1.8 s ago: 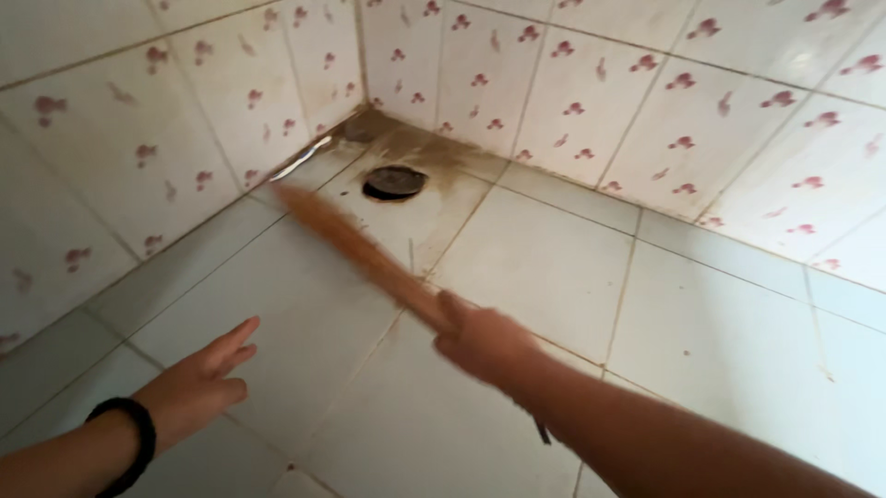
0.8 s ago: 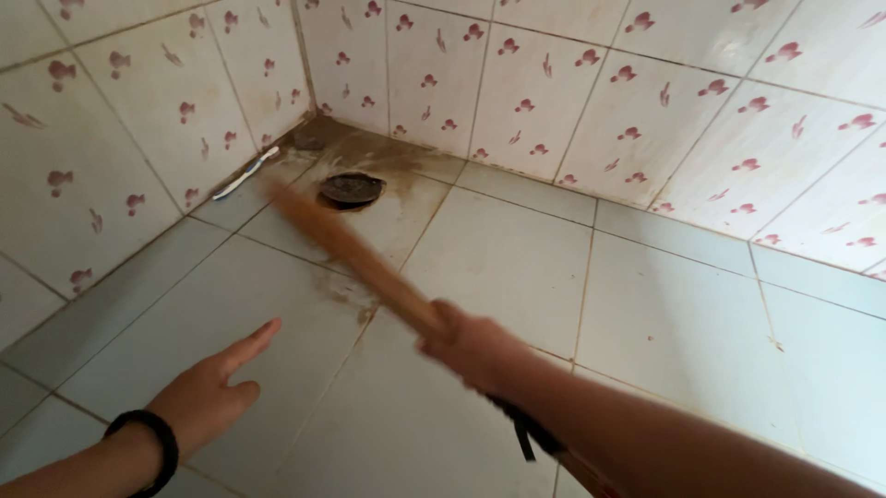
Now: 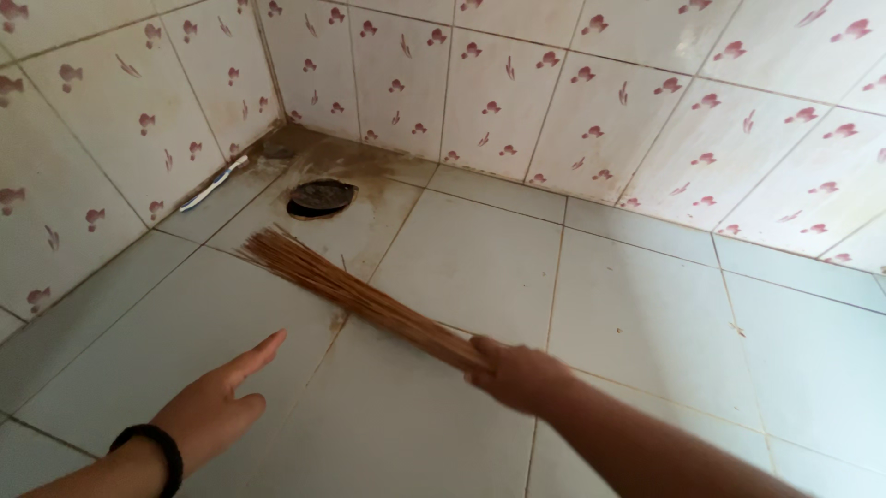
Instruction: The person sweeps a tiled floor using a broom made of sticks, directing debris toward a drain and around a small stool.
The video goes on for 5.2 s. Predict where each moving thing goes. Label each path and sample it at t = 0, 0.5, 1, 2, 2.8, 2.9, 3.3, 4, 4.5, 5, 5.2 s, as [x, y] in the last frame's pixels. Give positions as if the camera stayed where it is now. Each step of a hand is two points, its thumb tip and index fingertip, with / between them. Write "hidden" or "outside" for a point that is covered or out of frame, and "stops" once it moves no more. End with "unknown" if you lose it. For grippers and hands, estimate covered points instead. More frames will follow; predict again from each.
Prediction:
brown stick broom: [415, 329] [410, 397] [492, 350] [472, 316] [459, 296] [456, 296] [479, 363] [494, 293] [494, 215] [482, 332] [418, 304]
left hand: [253, 409]/[281, 334] [293, 384]/[313, 315] [318, 391]/[325, 325] [263, 357]/[273, 293] [311, 367]/[322, 310] [318, 365]/[327, 311] [361, 358]/[368, 305] [465, 313]/[434, 325] [497, 262]/[475, 196] [440, 372]/[444, 323] [389, 343]/[383, 307]
right hand: [466, 376]/[475, 342] [470, 446]/[466, 390] [552, 393]/[552, 362] [519, 360]/[525, 334] [495, 340]/[505, 322] [495, 345]/[504, 324] [541, 413]/[542, 378] [523, 353]/[533, 327] [484, 324]/[483, 300] [543, 361]/[525, 340] [558, 365]/[540, 344]

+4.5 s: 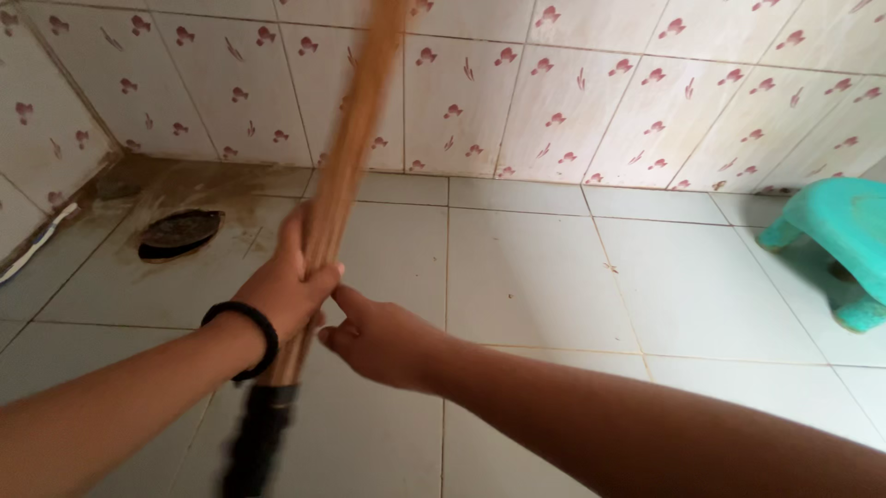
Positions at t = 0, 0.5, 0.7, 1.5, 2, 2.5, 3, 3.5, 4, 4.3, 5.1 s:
brown stick broom: [328, 221] [367, 338] [299, 326] [303, 337] [237, 300] [325, 326] [382, 345] [430, 349] [527, 371] [512, 323] [634, 344]
left hand: [339, 270]/[306, 205] [327, 392]/[327, 339] [271, 377]/[262, 339] [272, 392]/[258, 350] [222, 356]/[195, 315] [297, 375]/[289, 328] [351, 398]/[342, 348] [386, 397]/[388, 347] [491, 419]/[486, 362] [482, 368]/[473, 322] [591, 378]/[590, 332]
right hand: [330, 340]/[335, 312] [411, 356]/[396, 339] [424, 356]/[411, 338] [418, 379]/[410, 351] [426, 382]/[419, 356] [455, 405]/[449, 381] [541, 438]/[529, 411] [584, 419]/[573, 392] [590, 388]/[583, 364] [590, 402]/[585, 386] [637, 394]/[629, 377]

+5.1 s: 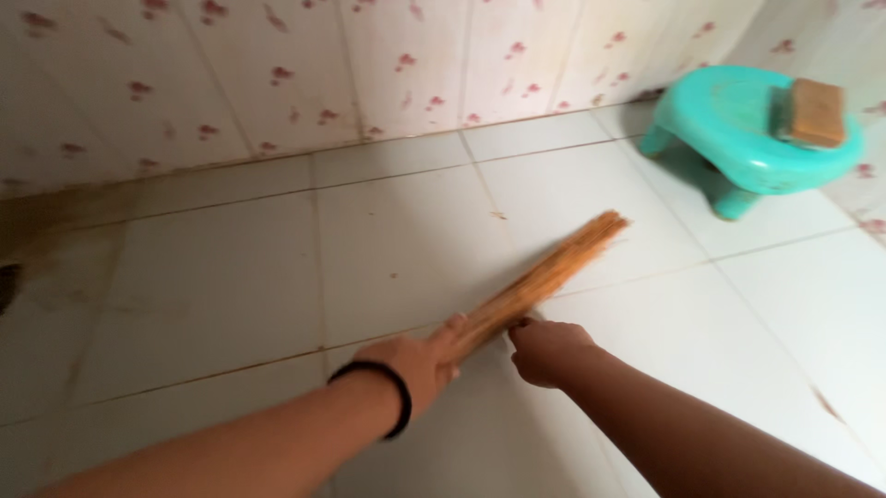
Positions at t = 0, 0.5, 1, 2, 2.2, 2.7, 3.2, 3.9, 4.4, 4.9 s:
brown stick broom: [498, 313] [584, 313] [483, 262] [339, 247] [270, 261] [177, 283] [267, 273] [115, 296] [111, 313] [116, 319]
left hand: [454, 363]/[456, 308] [545, 355]/[553, 305] [469, 298]/[458, 259] [322, 288]/[304, 246] [253, 304]/[233, 265] [165, 347]/[135, 311] [236, 326]/[230, 281] [112, 356]/[81, 329] [104, 373]/[80, 338] [92, 397]/[71, 363]
right hand: [522, 356]/[519, 336] [628, 322]/[638, 309] [586, 337]/[598, 315] [452, 295]/[459, 272] [423, 296]/[430, 270] [325, 300]/[337, 277] [347, 308]/[359, 285] [319, 322]/[333, 298] [318, 328]/[332, 302] [300, 335]/[316, 310]

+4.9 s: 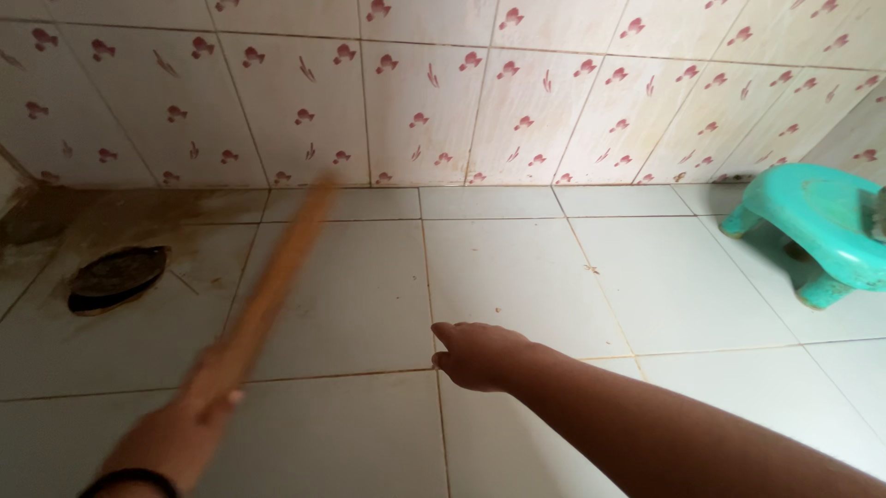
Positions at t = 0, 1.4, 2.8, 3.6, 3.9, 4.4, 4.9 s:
brown stick broom: [253, 321] [257, 356] [314, 345] [353, 302] [282, 305] [373, 290] [261, 295]
left hand: [230, 392]/[207, 356] [205, 440]/[207, 379] [267, 420]/[260, 371] [326, 358]/[307, 324] [269, 345]/[244, 316] [340, 341]/[326, 304] [239, 344]/[217, 316]
right hand: [436, 359]/[441, 337] [392, 347]/[402, 329] [440, 324]/[448, 315] [460, 313]/[467, 307] [450, 303]/[457, 297] [447, 303]/[454, 296] [439, 309]/[439, 290]

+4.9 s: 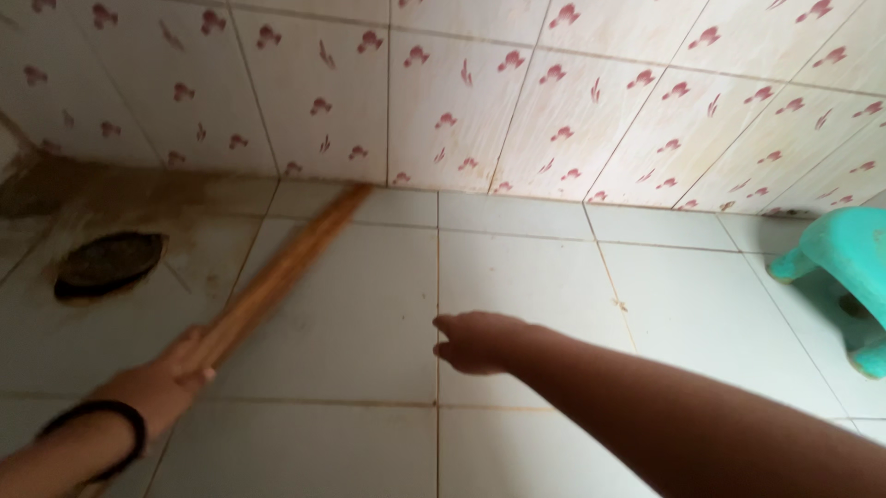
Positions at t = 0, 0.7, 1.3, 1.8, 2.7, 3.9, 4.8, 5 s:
brown stick broom: [245, 308] [333, 317] [301, 319] [230, 322] [238, 327] [188, 328] [330, 320] [287, 322]
left hand: [213, 366]/[194, 328] [298, 374]/[295, 326] [265, 387]/[254, 332] [187, 391]/[185, 342] [205, 390]/[194, 340] [150, 400]/[130, 350] [297, 376]/[290, 327] [256, 377]/[239, 331]
right hand: [438, 352]/[441, 326] [411, 367]/[421, 352] [411, 373]/[419, 354] [420, 381]/[424, 364] [426, 384]/[430, 366] [426, 360]/[432, 348] [412, 329]/[411, 345] [421, 325]/[421, 339]

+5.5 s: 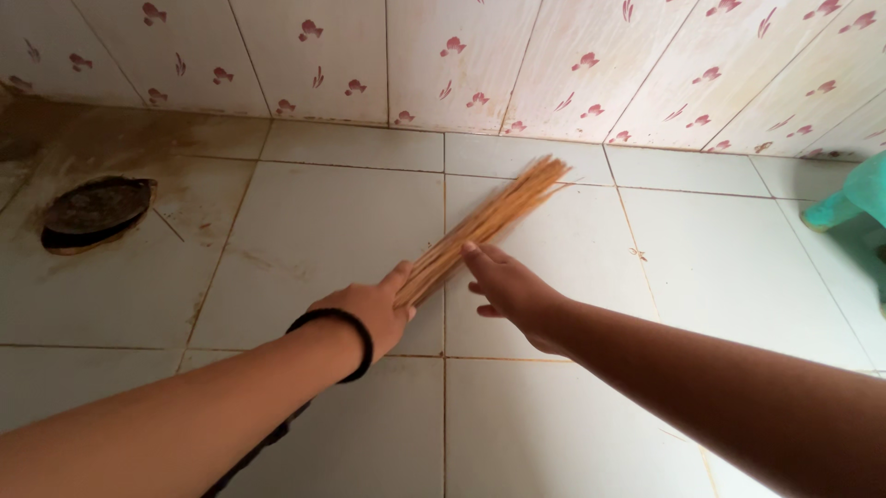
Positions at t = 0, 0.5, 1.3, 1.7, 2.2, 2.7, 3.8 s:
brown stick broom: [440, 261] [323, 251] [415, 252] [318, 249] [284, 256] [373, 235] [259, 290]
left hand: [407, 309]/[402, 264] [292, 298]/[283, 252] [377, 307]/[373, 258] [289, 301]/[281, 253] [248, 321]/[234, 264] [339, 287]/[335, 242] [209, 357]/[199, 312]
right hand: [467, 247]/[471, 250] [436, 262]/[439, 269] [441, 259]/[444, 265] [430, 255]/[434, 262] [434, 247]/[437, 253] [420, 253]/[424, 259] [301, 217]/[318, 227]

